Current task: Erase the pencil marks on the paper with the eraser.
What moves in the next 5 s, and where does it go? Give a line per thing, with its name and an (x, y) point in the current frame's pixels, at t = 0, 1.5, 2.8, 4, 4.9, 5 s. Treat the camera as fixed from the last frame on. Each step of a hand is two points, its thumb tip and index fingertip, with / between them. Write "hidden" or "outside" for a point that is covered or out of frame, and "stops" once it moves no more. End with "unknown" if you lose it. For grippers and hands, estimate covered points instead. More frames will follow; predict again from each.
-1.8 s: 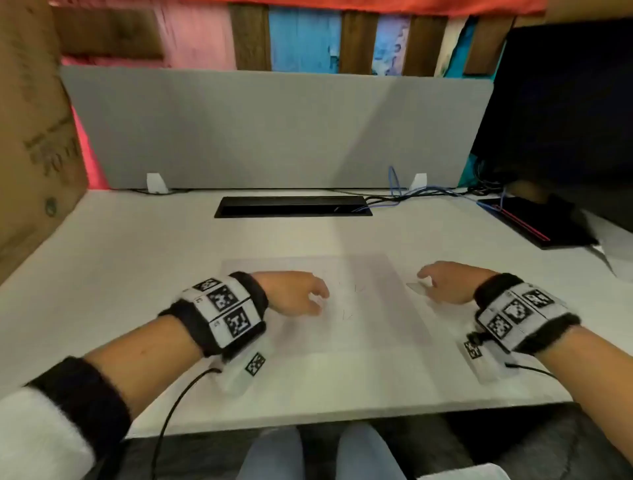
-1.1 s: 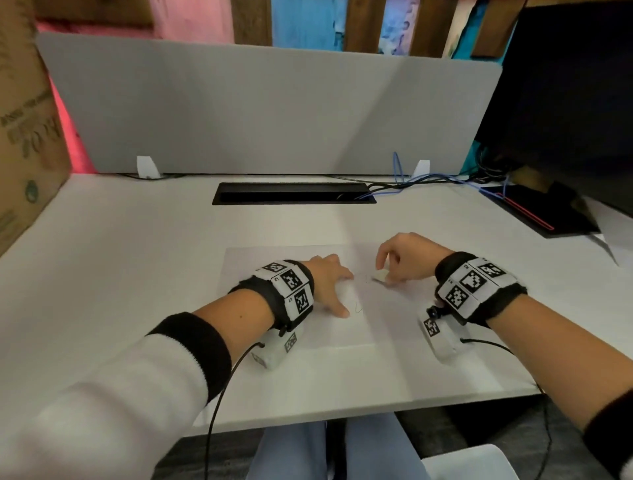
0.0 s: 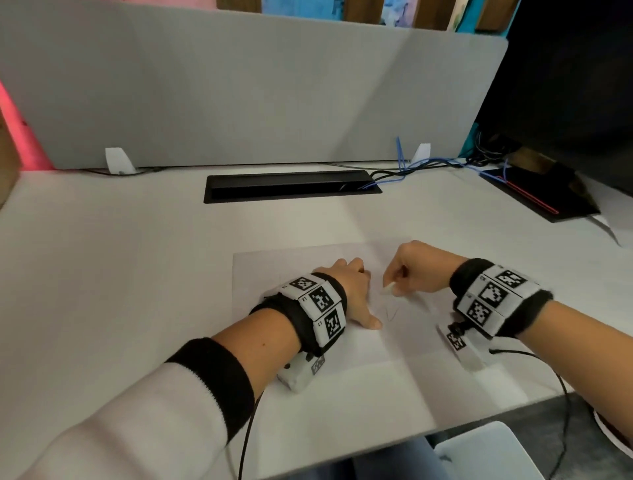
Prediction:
small white eraser: (389, 289) (396, 310) (392, 292) (389, 284) (385, 297) (395, 320)
left hand: (381, 325)/(365, 282) (379, 324)/(365, 274) (377, 324)/(366, 274) (368, 327)/(366, 270) stops
right hand: (391, 291)/(384, 289) (401, 308)/(388, 306) (394, 292)/(389, 288) (389, 283)/(381, 278) (391, 298)/(379, 297) (400, 320)/(386, 320)

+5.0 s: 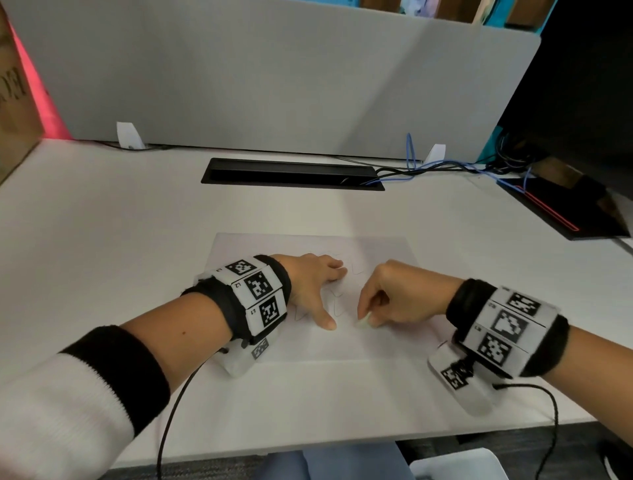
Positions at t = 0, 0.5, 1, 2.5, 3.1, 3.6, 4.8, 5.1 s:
small white eraser: (365, 320) (366, 294) (365, 318) (357, 289) (375, 308) (362, 291) (353, 287) (359, 301)
right hand: (369, 320)/(355, 318) (369, 293)/(362, 289) (370, 318)/(359, 316) (359, 290)/(349, 286) (376, 306)/(365, 306) (359, 292)/(353, 289) (352, 286)/(346, 282) (354, 300)/(349, 296)

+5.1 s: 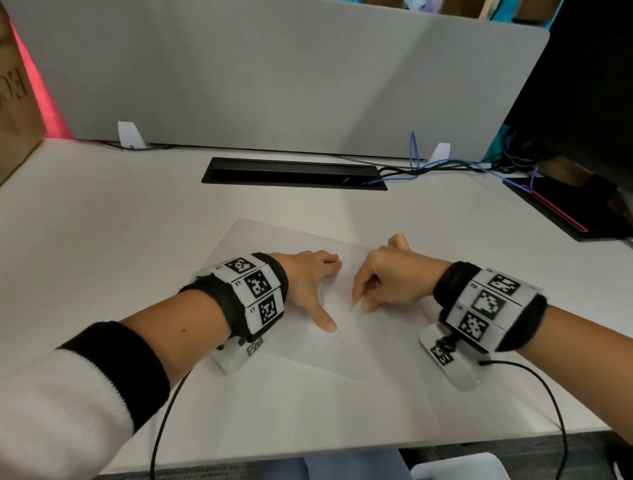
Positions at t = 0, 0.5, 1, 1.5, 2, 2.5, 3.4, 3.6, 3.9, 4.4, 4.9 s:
small white eraser: (359, 304) (358, 293) (350, 285) (345, 293) (349, 307) (353, 323) (362, 294) (361, 323) (335, 294) (334, 294) (334, 318)
white paper sheet with pencil marks: (315, 300) (313, 300) (305, 298) (301, 300) stops
left hand: (332, 328)/(339, 260) (333, 327)/(339, 259) (314, 324)/(334, 261) (316, 327)/(334, 263) (316, 327)/(333, 263) (316, 328)/(333, 264) (325, 334)/(340, 267) (325, 332)/(340, 266) (322, 333)/(331, 265) (322, 333)/(328, 263) (321, 333)/(327, 261)
right hand: (354, 303)/(349, 299) (353, 292)/(350, 288) (349, 285)/(345, 278) (351, 292)/(341, 287) (355, 305)/(344, 301) (357, 319)/(344, 316) (364, 295)/(359, 291) (364, 323)/(358, 320) (335, 291)/(332, 287) (336, 294)/(326, 291) (338, 318)/(328, 315)

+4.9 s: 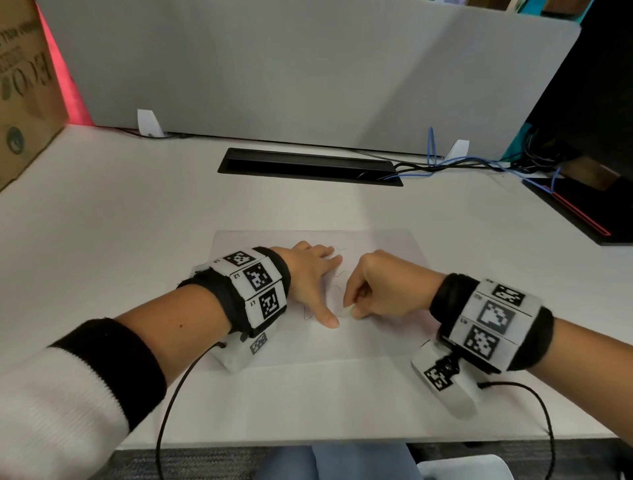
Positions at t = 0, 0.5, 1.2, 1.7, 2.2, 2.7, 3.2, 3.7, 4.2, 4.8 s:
small white eraser: (348, 311) (343, 297) (351, 320) (360, 290) (349, 318) (364, 265) (350, 270) (355, 274) (347, 300) (381, 261)
white paper sheet with pencil marks: (315, 295) (316, 295) (315, 295) (315, 294) (314, 295) (317, 308) (315, 311) (314, 310) (313, 310) (311, 296)
left hand: (334, 325)/(341, 255) (334, 326)/(342, 257) (334, 326)/(340, 255) (334, 326)/(341, 256) (333, 324)/(340, 254) (336, 312)/(341, 254) (337, 313)/(338, 251) (337, 313)/(338, 251) (337, 314)/(337, 251) (314, 307)/(342, 255)
right hand: (353, 311)/(342, 308) (349, 297)/(337, 295) (356, 316)/(347, 315) (360, 289)/(355, 286) (353, 315)/(343, 313) (366, 263)/(361, 257) (354, 270)/(345, 267) (357, 272)/(350, 269) (349, 295)/(340, 292) (377, 264)/(382, 257)

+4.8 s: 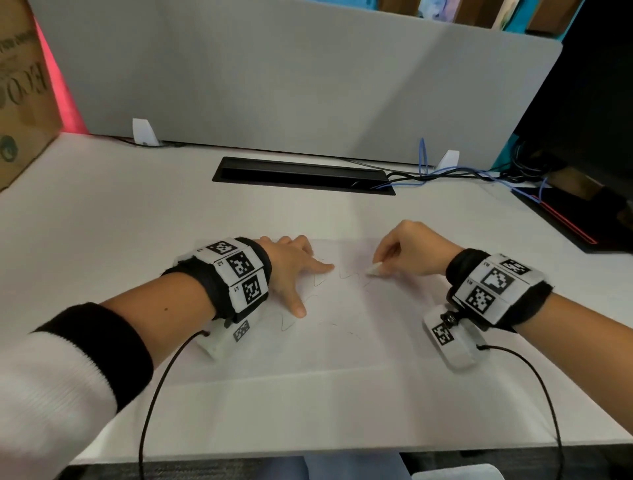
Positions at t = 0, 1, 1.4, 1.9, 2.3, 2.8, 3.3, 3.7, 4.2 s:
small white eraser: (374, 269) (350, 277) (354, 278) (354, 282) (354, 279) (352, 302) (361, 296) (359, 283) (354, 303)
left hand: (307, 315)/(335, 263) (331, 324)/(339, 259) (332, 325)/(339, 259) (332, 324)/(339, 260) (332, 324)/(340, 259) (331, 324)/(339, 259) (352, 320)/(352, 260) (350, 327)/(360, 266) (348, 328)/(359, 269)
right hand: (370, 273)/(375, 266) (353, 272)/(346, 268) (355, 274)/(348, 272) (355, 279)/(347, 276) (354, 276)/(349, 273) (351, 299)/(343, 296) (360, 293)/(353, 290) (363, 281)/(358, 280) (357, 300)/(348, 300)

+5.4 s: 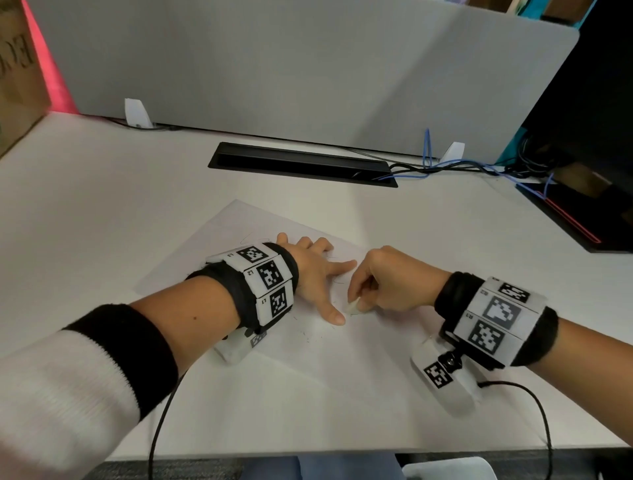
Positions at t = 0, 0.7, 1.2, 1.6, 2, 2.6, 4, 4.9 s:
small white eraser: (353, 307) (358, 302) (359, 281) (347, 290) (346, 289) (351, 279) (356, 292) (330, 263)
left hand: (345, 326)/(357, 264) (346, 325)/(357, 261) (344, 323)/(354, 255) (342, 320)/(340, 248) (341, 321)/(340, 250) (341, 321)/(340, 249) (336, 320)/(342, 249) (327, 313)/(325, 243)
right hand: (358, 303)/(345, 301) (361, 300)/(349, 297) (363, 281)/(356, 276) (353, 289)/(343, 287) (351, 287)/(338, 285) (358, 278)/(347, 274) (359, 292)/(351, 288) (333, 261)/(328, 257)

